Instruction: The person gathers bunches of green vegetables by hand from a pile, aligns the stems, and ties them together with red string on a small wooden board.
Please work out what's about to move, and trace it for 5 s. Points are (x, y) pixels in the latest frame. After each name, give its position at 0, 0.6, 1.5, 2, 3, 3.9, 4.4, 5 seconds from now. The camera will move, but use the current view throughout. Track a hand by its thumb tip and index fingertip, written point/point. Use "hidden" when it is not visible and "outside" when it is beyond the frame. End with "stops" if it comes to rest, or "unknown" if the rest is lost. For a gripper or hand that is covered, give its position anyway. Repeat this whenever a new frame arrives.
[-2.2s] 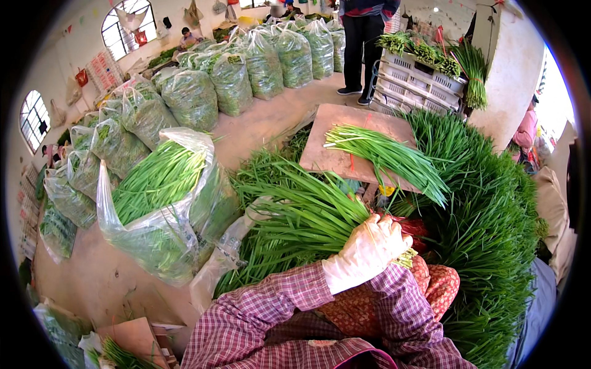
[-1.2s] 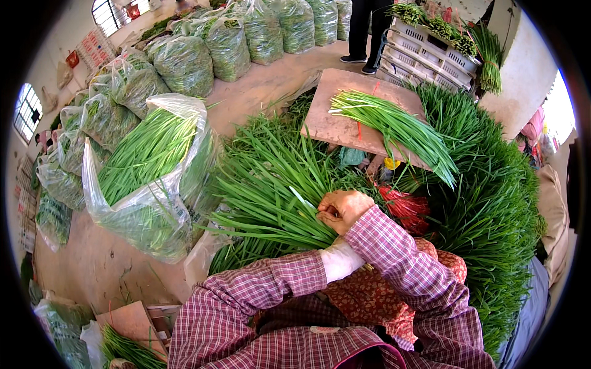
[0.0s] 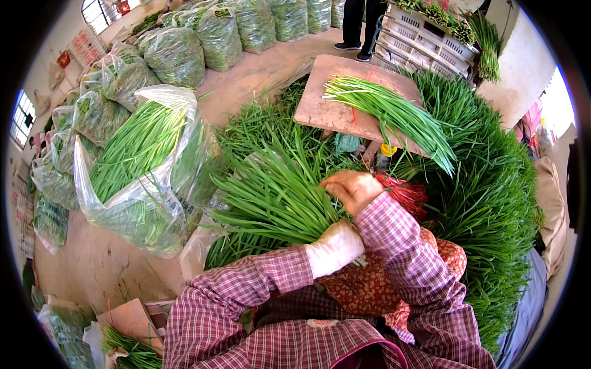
bunch of green chives: (294, 205) (316, 171) (295, 195) (290, 189) (260, 184) (259, 192) (252, 197) (254, 196)
left hand: (348, 243)/(355, 234) (358, 104)/(354, 89) (294, 245)/(312, 217) (300, 239)/(296, 210) (262, 231)/(256, 205) (261, 242)/(258, 215) (249, 246)/(247, 217) (254, 248)/(254, 223)
right hand: (331, 189)/(328, 181) (296, 170)/(327, 117) (298, 176)/(285, 163) (299, 171)/(307, 155) (327, 152)/(334, 141) (312, 167)/(313, 162) (386, 126)/(388, 124) (311, 153)/(315, 146)

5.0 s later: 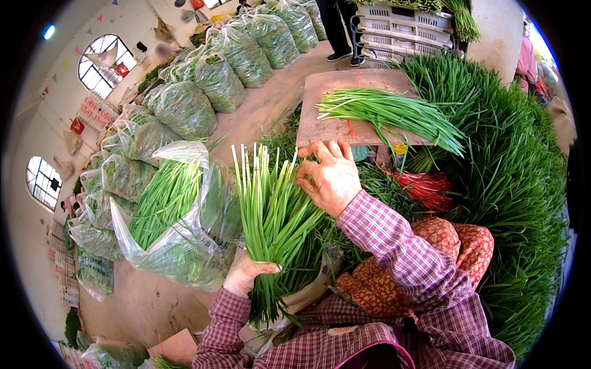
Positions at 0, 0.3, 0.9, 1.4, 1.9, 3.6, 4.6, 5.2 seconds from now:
bunch of green chives: (272, 224) (271, 224) (273, 219) (276, 220) (286, 222) (274, 228) (281, 227) (271, 226)
left hand: (278, 269)/(276, 248) (274, 265)/(278, 247) (283, 258)/(285, 239) (286, 261)/(287, 238) (291, 268)/(294, 242) (276, 272)/(278, 249) (282, 273)/(280, 245) (274, 269)/(271, 245)
right hand: (305, 177)/(307, 170) (366, 144)/(373, 143) (298, 205)/(295, 196) (298, 201)/(297, 197) (318, 148)/(318, 145) (375, 118)/(376, 116) (308, 164)/(309, 162) (376, 132)/(380, 136)

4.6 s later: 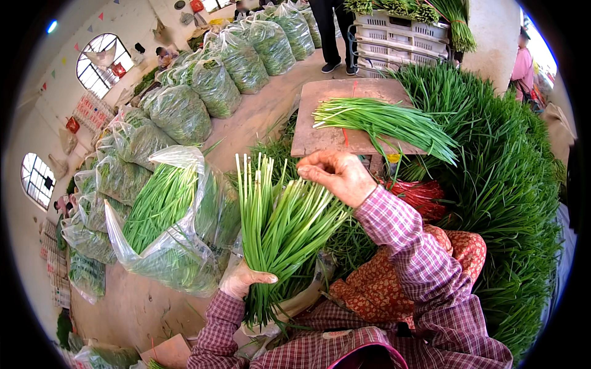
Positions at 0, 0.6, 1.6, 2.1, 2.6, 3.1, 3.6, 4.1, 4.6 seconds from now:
bunch of green chives: (275, 234) (265, 233) (323, 189) (296, 223) (296, 251) (297, 258) (300, 258) stops
left hand: (276, 280)/(273, 252) (267, 275)/(265, 252) (340, 256)/(298, 197) (230, 218)/(260, 185) (250, 213)/(266, 184) (239, 211)/(264, 182) (262, 218)/(277, 183) (273, 215)/(282, 182) (273, 214)/(288, 182)
right hand: (303, 172)/(304, 170) (369, 141)/(374, 146) (317, 193)/(309, 192) (303, 231)/(280, 233) (304, 267)/(296, 257) (309, 241)/(302, 225) (313, 242)/(314, 239) (330, 204)/(337, 182) (310, 235)/(315, 229)

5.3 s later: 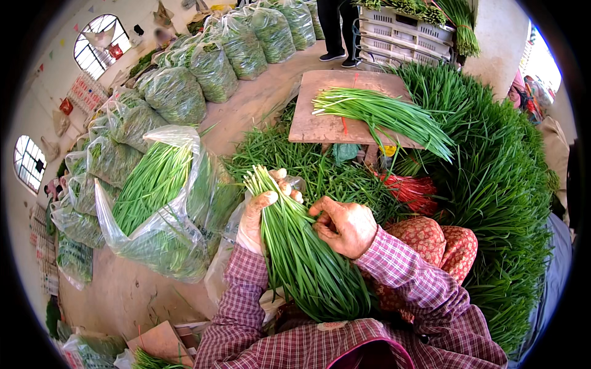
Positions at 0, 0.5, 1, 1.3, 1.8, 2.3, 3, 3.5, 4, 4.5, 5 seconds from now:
bunch of green chives: (299, 247) (300, 245) (260, 182) (274, 190) (281, 196) (281, 208) (286, 216) (291, 212) (296, 194) (283, 171) (285, 164)
left hand: (274, 197)/(281, 174) (274, 192)/(277, 176) (248, 123)/(244, 110) (274, 126)/(269, 111) (298, 141)/(291, 130) (307, 169)/(306, 150) (322, 166)/(317, 141) (315, 175)/(310, 156) (308, 146)/(307, 133) (241, 96)/(247, 91) (267, 105)/(263, 100)
right hand: (322, 225)/(318, 211) (319, 225)/(313, 217) (294, 169)/(305, 161) (277, 163)/(293, 150) (308, 155)/(312, 149) (343, 132)/(349, 131) (292, 165)/(288, 152) (344, 137)/(345, 125) (305, 137)/(302, 100) (327, 170)/(324, 135) (274, 182)/(308, 110)

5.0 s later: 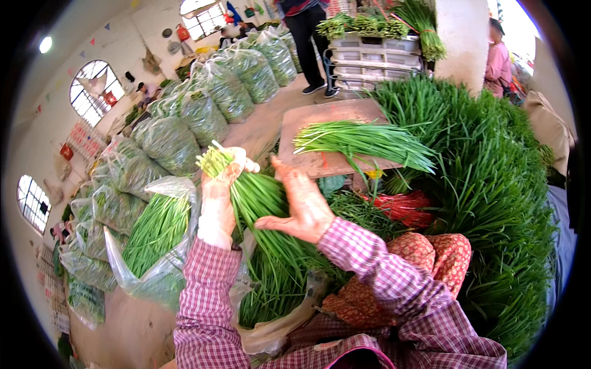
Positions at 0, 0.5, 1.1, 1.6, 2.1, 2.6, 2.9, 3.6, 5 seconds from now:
bunch of green chives: (263, 208) (257, 207) (269, 173) (375, 100) (342, 129) (355, 136) (356, 138) (357, 133) (357, 133)
left hand: (240, 161)/(238, 155) (238, 159)/(231, 147) (254, 132)/(245, 119) (321, 76)/(329, 74) (275, 118)/(274, 123) (333, 155)/(321, 111) (335, 159)/(330, 118) (331, 155)/(324, 118) (330, 156)/(324, 117)
right hand: (258, 223)/(279, 157) (279, 234)/(279, 202) (256, 209)/(275, 132) (376, 110)/(355, 73) (330, 133)/(324, 112) (330, 145)/(325, 120) (385, 145)/(378, 123) (386, 122)/(387, 123) (424, 133)/(426, 133)

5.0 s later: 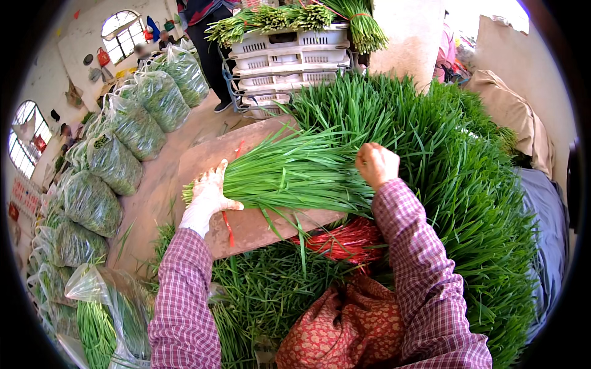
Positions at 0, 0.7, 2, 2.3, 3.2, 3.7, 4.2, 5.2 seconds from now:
bunch of green chives: hidden hidden hidden hidden (217, 352) (226, 353) (229, 354) (193, 362)
left hand: (238, 211)/(223, 159) (207, 218)/(201, 175) (244, 318)/(216, 303) (240, 314)/(222, 308) (219, 351)/(206, 339) (238, 351)/(220, 333) (247, 353)/(231, 337) outside/(152, 304)
right hand: (361, 157)/(364, 157) (314, 274)/(309, 266) (268, 348)/(262, 339) (268, 345)/(263, 335) (220, 353)/(212, 319) (225, 361)/(215, 343) (216, 360)/(214, 352) (155, 318)/(155, 305)

